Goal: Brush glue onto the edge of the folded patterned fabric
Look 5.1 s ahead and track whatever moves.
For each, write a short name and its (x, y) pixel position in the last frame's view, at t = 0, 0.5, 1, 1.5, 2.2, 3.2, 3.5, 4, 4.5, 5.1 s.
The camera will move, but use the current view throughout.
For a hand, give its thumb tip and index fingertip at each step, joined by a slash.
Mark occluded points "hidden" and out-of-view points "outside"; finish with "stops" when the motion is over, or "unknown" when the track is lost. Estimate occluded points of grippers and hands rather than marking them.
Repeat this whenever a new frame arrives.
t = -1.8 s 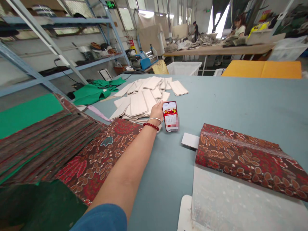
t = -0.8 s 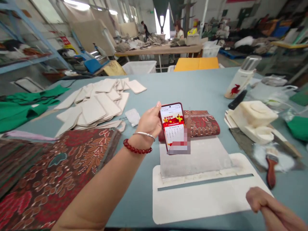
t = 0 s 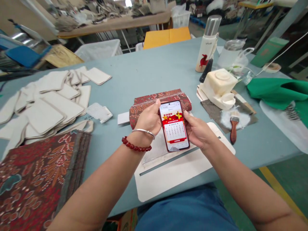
smartphone in red case: (174, 126) (168, 129) (160, 142) (159, 147) (162, 147) (157, 146) (158, 145) (157, 144) (140, 135) (136, 137)
left hand: (160, 100)/(169, 101) (157, 124)/(170, 121) (150, 136)/(165, 132) (149, 139)/(167, 137) (146, 140)/(170, 137) (142, 137)/(167, 136) (142, 137)/(168, 135) (140, 137)/(165, 133) (124, 134)/(147, 128) (119, 137)/(143, 129)
right hand: (182, 111)/(174, 114) (175, 113)/(169, 118) (167, 125)/(161, 129) (167, 132)/(161, 129) (172, 134)/(165, 132) (167, 133)/(162, 131) (168, 134)/(161, 131) (169, 131)/(163, 128) (175, 139)/(175, 144) (160, 173)/(158, 171)

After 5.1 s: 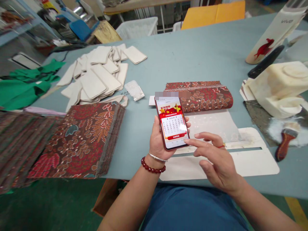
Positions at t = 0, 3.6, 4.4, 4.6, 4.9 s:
smartphone in red case: (172, 121) (178, 123) (178, 127) (179, 128) (183, 127)
left hand: (156, 116)/(181, 114) (162, 114)/(187, 114) (166, 116)/(188, 116) (169, 117)/(191, 118) (170, 117)/(193, 118)
right hand: (200, 162)/(194, 159) (261, 136)/(268, 149) (199, 112)/(198, 117) (195, 114)/(193, 116) (197, 116)/(193, 116)

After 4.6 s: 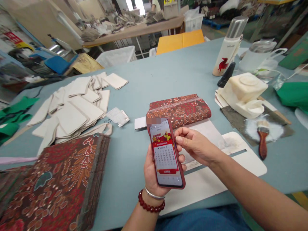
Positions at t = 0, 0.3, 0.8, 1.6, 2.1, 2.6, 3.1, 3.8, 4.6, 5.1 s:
smartphone in red case: (166, 153) (169, 152) (168, 152) (169, 158) (168, 161) (169, 155) (161, 141) (165, 142) stops
left hand: (154, 143)/(175, 141) (155, 143)/(177, 140) (153, 144)/(178, 141) (151, 151)/(174, 143) (151, 153)/(176, 146) (151, 147)/(175, 142) (147, 138)/(163, 128) (149, 139)/(167, 129) (151, 139)/(169, 131) (151, 139)/(171, 131)
right hand: (175, 139)/(176, 139) (178, 140)/(177, 138) (179, 139)/(175, 137) (180, 145)/(173, 139) (180, 148)/(173, 142) (182, 140)/(177, 138) (217, 188)/(205, 178) (182, 213)/(181, 191) (206, 210)/(192, 184) (210, 203)/(194, 180)

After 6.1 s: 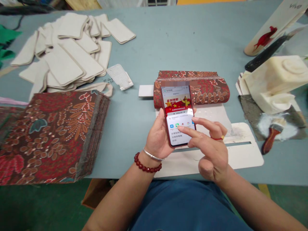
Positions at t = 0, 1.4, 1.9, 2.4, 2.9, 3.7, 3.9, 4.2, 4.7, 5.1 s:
left hand: (163, 107)/(189, 105) (161, 107)/(186, 104) (161, 107)/(185, 102) (163, 110)/(187, 105) (166, 112)/(188, 109) stops
right hand: (205, 166)/(187, 150) (218, 179)/(195, 157) (230, 173)/(202, 151) (231, 171)/(201, 149) (229, 157)/(201, 139) (228, 148)/(201, 134) (228, 150)/(201, 135) (224, 150)/(199, 135) (219, 158)/(195, 144) (222, 162)/(196, 148)

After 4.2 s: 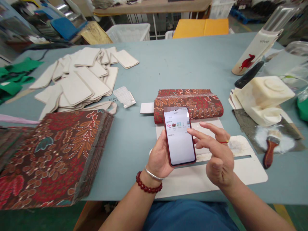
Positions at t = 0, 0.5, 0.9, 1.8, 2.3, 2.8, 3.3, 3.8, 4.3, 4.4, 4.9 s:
smartphone in red case: (180, 137) (179, 136) (179, 136) (176, 134) (172, 131) (174, 133) (172, 133) (167, 132) (151, 129) (147, 130) (144, 131)
left hand: (166, 129)/(185, 125) (166, 129)/(186, 125) (165, 128)/(187, 125) (162, 128)/(183, 123) (159, 125)/(178, 119) (160, 126)/(182, 122) (159, 126)/(179, 121) (153, 126)/(171, 119) (137, 125)/(154, 115) (134, 125)/(151, 115) (128, 128)/(147, 118)
right hand: (216, 165)/(196, 151) (213, 174)/(194, 160) (216, 177)/(194, 164) (219, 181)/(198, 165) (224, 192)/(202, 175) (209, 185)/(193, 172) (217, 184)/(202, 171) (215, 163)/(209, 173) (217, 192)/(216, 193) (216, 185)/(215, 191) (206, 185)/(209, 200)

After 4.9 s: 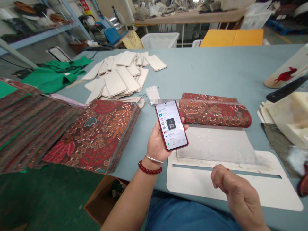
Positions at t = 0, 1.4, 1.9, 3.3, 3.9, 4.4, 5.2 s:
smartphone in red case: (171, 125) (180, 132) (185, 127) (186, 128) (188, 128) (188, 128) (188, 136)
left hand: (160, 120)/(175, 114) (168, 125)/(185, 120) (174, 120)/(190, 117) (175, 121)/(194, 118) (176, 121)/(195, 117) (177, 121)/(195, 118) (178, 126)/(194, 123)
right hand: (233, 184)/(233, 199) (240, 191)/(218, 178) (212, 186)/(203, 176) (204, 194)/(196, 178) (206, 183)/(198, 172) (206, 182)/(197, 171) (202, 193)/(197, 179)

